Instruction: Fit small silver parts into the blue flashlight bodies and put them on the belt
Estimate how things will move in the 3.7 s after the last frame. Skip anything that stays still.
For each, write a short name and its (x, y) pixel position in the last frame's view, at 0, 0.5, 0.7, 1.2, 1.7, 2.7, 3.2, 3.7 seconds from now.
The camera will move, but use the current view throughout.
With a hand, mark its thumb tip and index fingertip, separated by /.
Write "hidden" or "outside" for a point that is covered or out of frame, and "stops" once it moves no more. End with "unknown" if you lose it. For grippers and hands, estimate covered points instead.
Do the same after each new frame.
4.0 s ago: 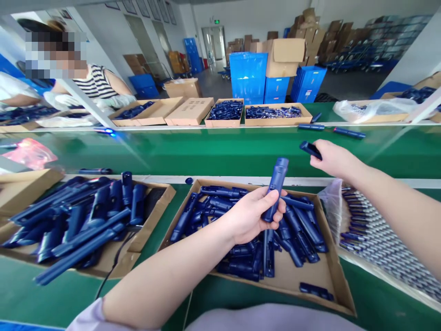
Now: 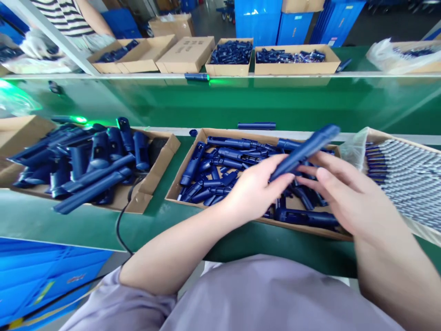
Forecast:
blue flashlight body: (305, 153) (439, 130) outside stops
blue flashlight body: (307, 218) (307, 218) (307, 218) (325, 209) (303, 174) (298, 155) (306, 168) (319, 184)
right hand: (322, 169)/(311, 152) (322, 232)/(313, 225) (330, 219)/(320, 217) (374, 179)/(355, 167) (353, 140)/(358, 141) (302, 183)/(297, 173) (371, 175)/(365, 183) (366, 197)/(348, 193)

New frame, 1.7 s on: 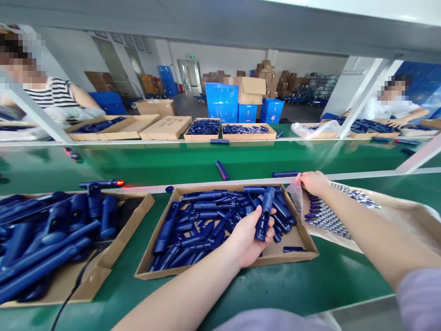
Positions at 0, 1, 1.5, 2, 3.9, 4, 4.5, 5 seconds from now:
blue flashlight body: (265, 214) (258, 200) (266, 209) (274, 220) (271, 219) (272, 220) (276, 227) (275, 226)
left hand: (262, 206)/(275, 211) (259, 201)/(265, 203) (261, 202)/(274, 210) (272, 206)/(283, 227) (271, 209)/(282, 220) (272, 210)/(281, 223) (279, 215)/(280, 233) (278, 213)/(277, 229)
right hand: (299, 182)/(303, 183) (264, 222)/(261, 215) (314, 207)/(314, 214) (303, 224)/(294, 223) unknown

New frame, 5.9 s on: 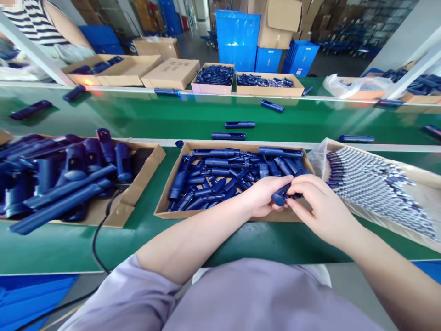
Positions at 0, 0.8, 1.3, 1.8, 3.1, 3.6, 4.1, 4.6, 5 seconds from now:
blue flashlight body: (289, 188) (289, 184) (289, 187) (292, 187) (284, 187) (301, 179) (302, 176) (302, 175) (297, 178)
blue battery cover: hidden hidden hidden hidden (277, 163) (307, 189) (297, 192) (297, 193) (288, 191)
small silver battery: (289, 196) (310, 181) (290, 191) (290, 194) hidden (295, 189) hidden hidden hidden
left hand: (296, 178)/(293, 189) (290, 175)/(294, 186) (292, 176)/(292, 188) (294, 176)/(295, 190) (290, 178)/(298, 191) (297, 180)/(306, 183) (297, 180)/(307, 179) (297, 181)/(306, 177) (297, 171)/(305, 187)
right hand: (290, 200)/(289, 196) (315, 182)/(314, 176) (297, 187)/(294, 193) (309, 194)/(296, 193) (280, 164)/(268, 160) (311, 184)/(309, 178) (304, 184)/(299, 178) (304, 185)/(297, 178) (288, 192)/(301, 163)

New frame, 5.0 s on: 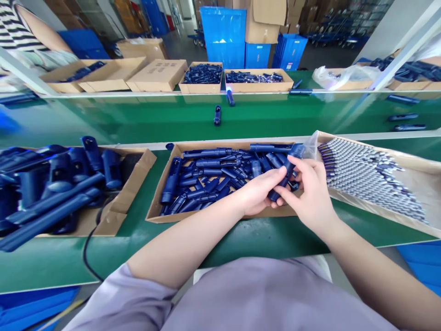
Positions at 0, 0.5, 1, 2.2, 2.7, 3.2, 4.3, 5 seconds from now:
blue flashlight body: (285, 173) (279, 166) (223, 124) (261, 100) stops
blue flashlight body: hidden hidden hidden (296, 186) (271, 182) (275, 183) (272, 175) (268, 172)
small silver battery: hidden hidden hidden hidden hidden (332, 164) (278, 187) (270, 184)
left hand: (286, 166)/(296, 181) (281, 162)/(285, 178) (223, 134)/(224, 131) (290, 165)/(292, 169) (271, 163)/(282, 170) (274, 168)/(287, 172) (268, 162)/(276, 164) (263, 162)/(272, 164)
right hand: (279, 187)/(290, 157) (331, 223)/(328, 208) (330, 226)/(329, 211) (312, 200)/(309, 184) (311, 173)/(311, 176) (332, 165)/(329, 160) (283, 192)/(279, 191) (267, 211)/(262, 192)

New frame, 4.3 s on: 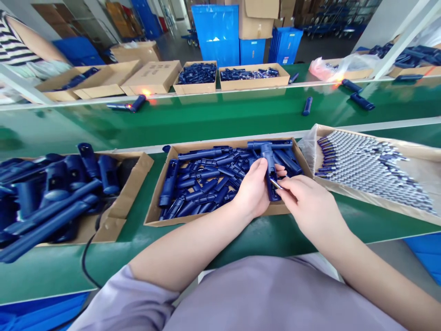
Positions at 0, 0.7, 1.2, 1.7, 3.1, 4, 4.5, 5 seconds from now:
blue flashlight body: (270, 172) (266, 169) (277, 178) (281, 184) (281, 187) (278, 194) (278, 202) (278, 209)
left hand: (266, 159)/(274, 161) (260, 158)/(269, 160) (274, 161)/(289, 168) (283, 165)/(294, 179) (288, 172)/(294, 181) (295, 178)/(295, 184) unknown
right hand: (281, 189)/(278, 188) (266, 209)/(260, 190) unknown

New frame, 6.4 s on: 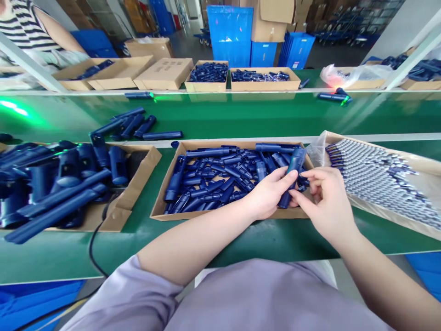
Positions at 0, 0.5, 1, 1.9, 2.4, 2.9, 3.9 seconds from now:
blue flashlight body: (291, 177) (310, 185) (309, 104) stops
blue flashlight body: (162, 135) (162, 135) (218, 157) (342, 204) (285, 178) (280, 172) (271, 170)
small silver battery: hidden hidden hidden hidden hidden (290, 185) (276, 183)
left hand: (300, 170)/(300, 179) (314, 174)/(306, 193) (242, 127)/(241, 121) (355, 240)/(336, 194) (281, 168)/(298, 176) (276, 165)/(285, 166) (271, 162)/(279, 166)

